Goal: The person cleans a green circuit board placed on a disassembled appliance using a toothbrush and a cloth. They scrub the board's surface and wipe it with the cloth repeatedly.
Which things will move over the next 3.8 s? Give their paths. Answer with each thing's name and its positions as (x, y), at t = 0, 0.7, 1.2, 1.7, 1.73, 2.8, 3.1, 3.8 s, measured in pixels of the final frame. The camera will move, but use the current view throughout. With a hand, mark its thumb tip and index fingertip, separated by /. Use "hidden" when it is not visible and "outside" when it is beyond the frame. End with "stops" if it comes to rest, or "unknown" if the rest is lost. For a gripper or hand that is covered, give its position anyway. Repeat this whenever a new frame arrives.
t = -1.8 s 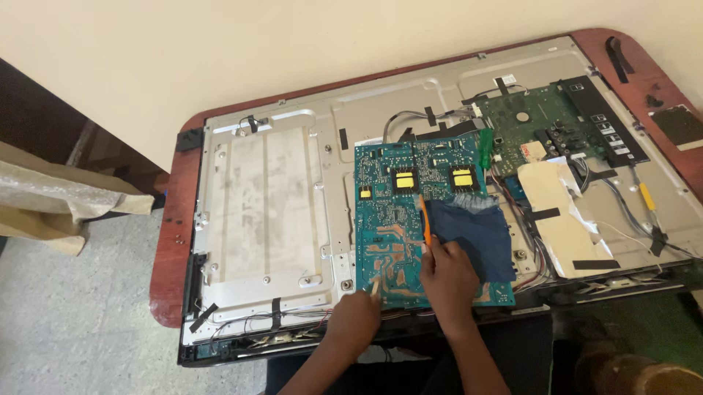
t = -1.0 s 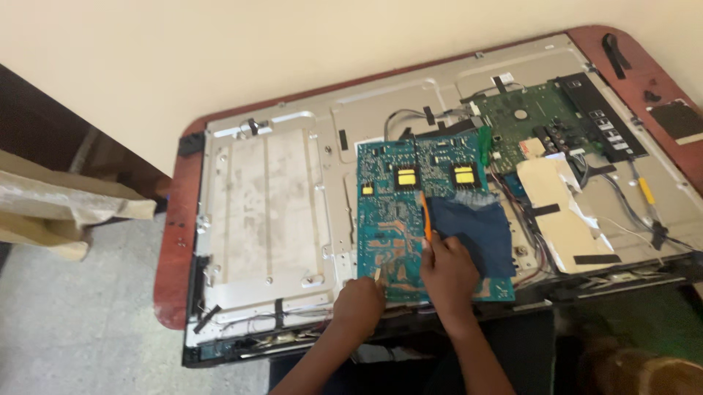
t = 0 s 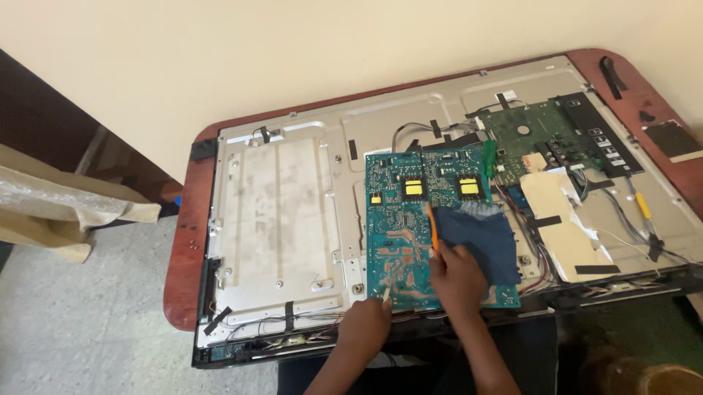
orange toothbrush: (434, 234) (401, 300) (390, 295) (424, 284) (428, 271) (426, 269) (396, 303) (423, 275)
left hand: (388, 301)/(376, 317) (358, 273)/(356, 277) (359, 276)/(362, 281) (361, 276)/(365, 279) (361, 276)/(365, 279) (358, 272)/(363, 278) stops
right hand: (435, 256)/(439, 245) (432, 341)/(410, 293) (432, 333)/(410, 298) (435, 330)/(419, 284) (433, 330)/(415, 285) (435, 317)/(418, 286) (430, 335)/(406, 293) (436, 334)/(415, 289)

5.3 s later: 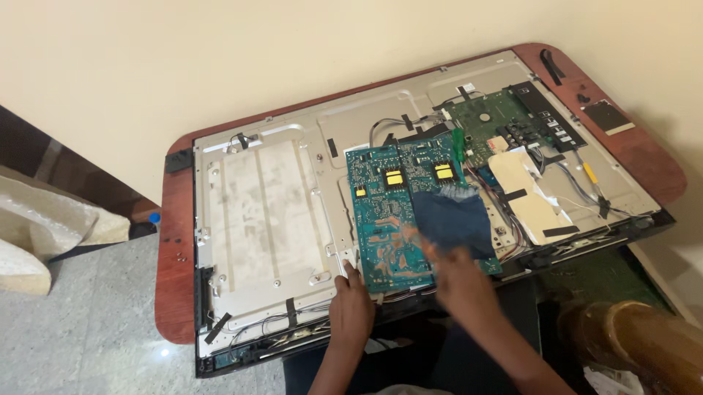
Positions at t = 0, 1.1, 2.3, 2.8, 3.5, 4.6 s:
orange toothbrush: (426, 249) (471, 226) stops
small thin scraper tool: (347, 267) (370, 274) (376, 259) (379, 262) (385, 249) (377, 264)
left hand: (361, 292)/(343, 263) (370, 295)/(367, 270) (373, 286)/(370, 263) (380, 290)/(375, 271) (385, 274)/(379, 257) (376, 284)/(371, 269)
right hand: (442, 280)/(434, 258) (409, 233)/(405, 216) (409, 237)/(405, 222) (409, 239)/(404, 223) (411, 240)/(409, 223) (408, 241)/(404, 229)

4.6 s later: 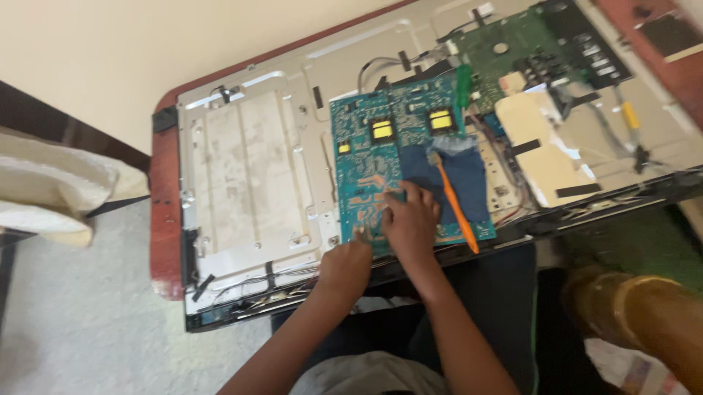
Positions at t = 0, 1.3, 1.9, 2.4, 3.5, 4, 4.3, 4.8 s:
small thin scraper tool: (360, 233) (389, 251) (388, 235) (384, 240) (389, 235) (391, 236) (391, 242) (396, 242)
left hand: (358, 254)/(353, 238) (386, 263)/(387, 260) (379, 257)/(370, 211) stops
right hand: (391, 209)/(387, 196) (404, 293)/(393, 253) (398, 266)/(390, 239) (398, 269)/(383, 239) (399, 271)/(387, 235) (401, 274)/(391, 239) (399, 270)/(389, 239) (403, 272)/(395, 237)

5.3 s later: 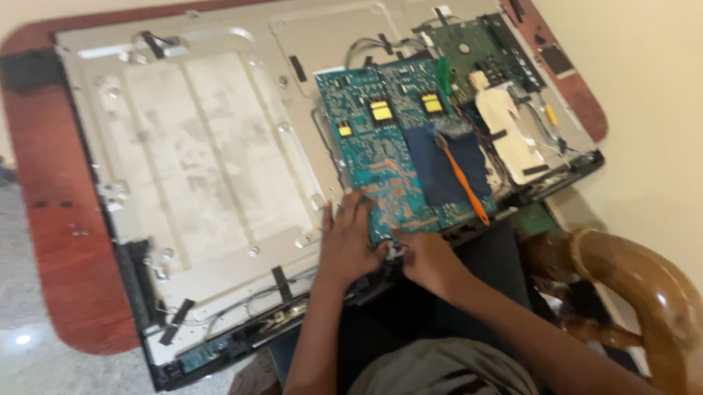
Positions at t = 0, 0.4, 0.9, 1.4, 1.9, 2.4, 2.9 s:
right hand: (416, 256)/(400, 235) (415, 252)/(398, 235) (412, 252)/(396, 228) (407, 246)/(393, 218) (404, 244)/(390, 218) (406, 245)/(393, 221) (412, 240)/(393, 218)

